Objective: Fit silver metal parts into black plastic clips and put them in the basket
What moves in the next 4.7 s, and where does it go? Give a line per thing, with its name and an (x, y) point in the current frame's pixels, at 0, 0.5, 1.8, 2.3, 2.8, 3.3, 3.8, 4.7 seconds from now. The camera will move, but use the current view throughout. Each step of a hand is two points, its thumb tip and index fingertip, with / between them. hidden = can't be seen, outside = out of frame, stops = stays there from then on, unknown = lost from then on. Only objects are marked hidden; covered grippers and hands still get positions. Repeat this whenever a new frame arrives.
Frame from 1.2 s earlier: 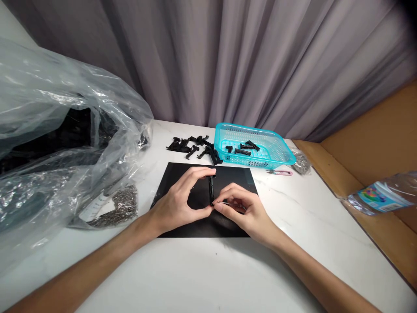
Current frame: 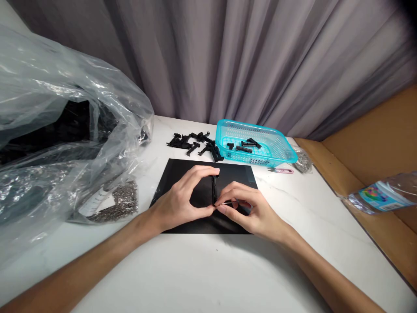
left hand: (210, 201)/(220, 175) (212, 199)/(220, 174) (214, 200)/(220, 174) (213, 202)/(220, 175) (214, 201)/(219, 175) (214, 202)/(223, 176) (217, 201)/(226, 173) (216, 203)/(228, 178)
right hand: (220, 209)/(216, 209) (215, 215)/(218, 208) (221, 203)/(220, 205) (219, 206)/(218, 208) (219, 205)/(219, 206) (219, 210)/(221, 211) (226, 201)/(222, 203) (221, 208)/(220, 211)

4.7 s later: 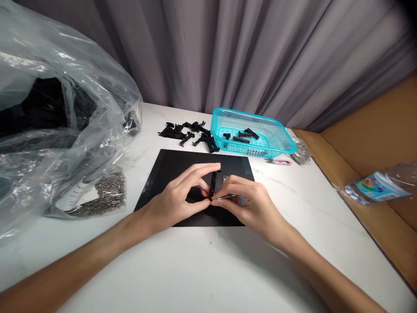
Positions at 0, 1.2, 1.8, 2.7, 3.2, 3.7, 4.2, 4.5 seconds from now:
black plastic clip: (213, 184) (215, 187) (212, 182) (213, 189) (216, 195) (215, 193) stops
left hand: (208, 196)/(222, 169) (218, 207)/(221, 171) (210, 197)/(218, 166) (214, 202)/(218, 172) (214, 204)/(220, 177) (213, 200)/(222, 176) (210, 198)/(221, 176) (209, 197)/(219, 177)
right hand: (214, 201)/(213, 205) (219, 199)/(220, 202) (219, 200)/(218, 203) (217, 207)/(218, 210) (223, 220)/(218, 218) (223, 213)/(220, 213) (220, 211)/(221, 209) (217, 211)/(220, 209)

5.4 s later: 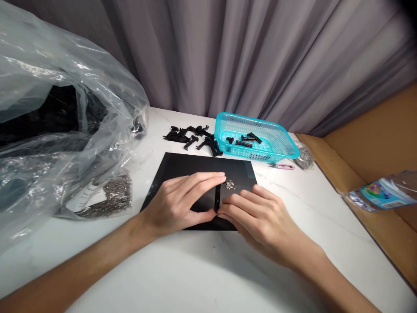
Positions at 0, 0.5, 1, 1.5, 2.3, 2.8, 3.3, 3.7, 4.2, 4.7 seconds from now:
black plastic clip: (218, 197) (217, 197) (216, 203) (215, 193) (218, 194) (214, 193) (214, 191) stops
thin metal pin tool: hidden hidden hidden (246, 223) (245, 224) (248, 181) (242, 183) (240, 185) (240, 186) (255, 173)
left hand: (215, 201)/(227, 181) (216, 201)/(223, 180) (217, 207)/(226, 184) (214, 205)/(216, 177) (216, 207)/(222, 179) (218, 210)/(218, 182) (219, 206)/(217, 180) stops
right hand: (230, 210)/(223, 216) (217, 214)/(224, 209) (214, 218)/(222, 219) (219, 211)/(222, 210) (216, 210)/(224, 213) (241, 178)/(228, 190) (232, 185)/(224, 197) (227, 188)/(219, 200) (225, 191)/(220, 206) (246, 171)/(234, 187)

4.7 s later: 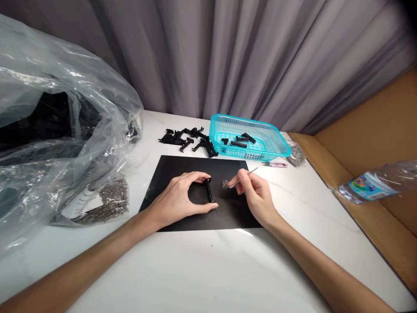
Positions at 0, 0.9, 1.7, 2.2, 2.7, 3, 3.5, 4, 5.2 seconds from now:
thin metal pin tool: (249, 173) (244, 195) (236, 198) (236, 196) (237, 195) (236, 194) (234, 191) (234, 192) (227, 199)
right hand: (241, 171)/(230, 187) (235, 195)/(231, 192) (240, 192)/(240, 202) (243, 200)/(239, 198) (240, 185)/(239, 192) (253, 206)/(237, 209) (234, 190)/(229, 193) (232, 193)/(224, 193) (227, 196)/(227, 202)

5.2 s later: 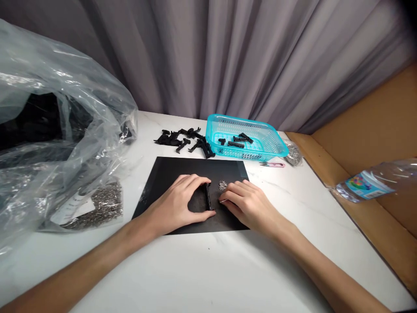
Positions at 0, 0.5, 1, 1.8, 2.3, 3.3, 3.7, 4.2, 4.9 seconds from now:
black plastic clip: (208, 197) (210, 192) (211, 186) (211, 186) (212, 186) (212, 195) (217, 197) (217, 199) (217, 202)
thin metal pin tool: (224, 201) (230, 197) (227, 204) (222, 209) (224, 214) hidden hidden (233, 195) (232, 206)
left hand: (213, 212)/(211, 186) (216, 209)/(217, 193) (218, 196)/(218, 197) (219, 196)/(216, 196) (217, 196)/(217, 197) (220, 212)/(216, 200) (225, 219)/(212, 177) (224, 220)/(214, 177) (227, 223)/(213, 177)
right hand: (225, 198)/(224, 203) (229, 192)/(221, 191) (228, 192)/(217, 186) (226, 198)/(215, 194) (225, 199)/(213, 196) (226, 181)/(226, 187) (225, 178)/(224, 184) (221, 185)/(220, 188) (222, 188)/(220, 190)

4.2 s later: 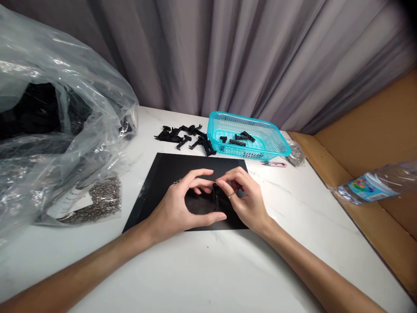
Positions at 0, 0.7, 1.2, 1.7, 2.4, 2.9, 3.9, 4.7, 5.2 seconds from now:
thin metal pin tool: (233, 194) (231, 204) (227, 209) (232, 215) (235, 189) hidden hidden (236, 185) (236, 184)
left hand: (224, 218)/(214, 175) (227, 222)/(213, 175) (225, 223)/(212, 175) (225, 223)/(212, 176) (223, 223)/(212, 178) (221, 224)/(215, 184) (223, 225)/(216, 187) (222, 224)/(217, 192) (224, 224)/(220, 192)
right hand: (221, 182)/(220, 186) (222, 186)/(219, 187) (219, 188)/(219, 193) (223, 196)/(213, 196) (218, 188)/(218, 190) (215, 191)/(219, 192) (239, 181)/(222, 186) (227, 181)/(221, 195) (226, 183)/(216, 195)

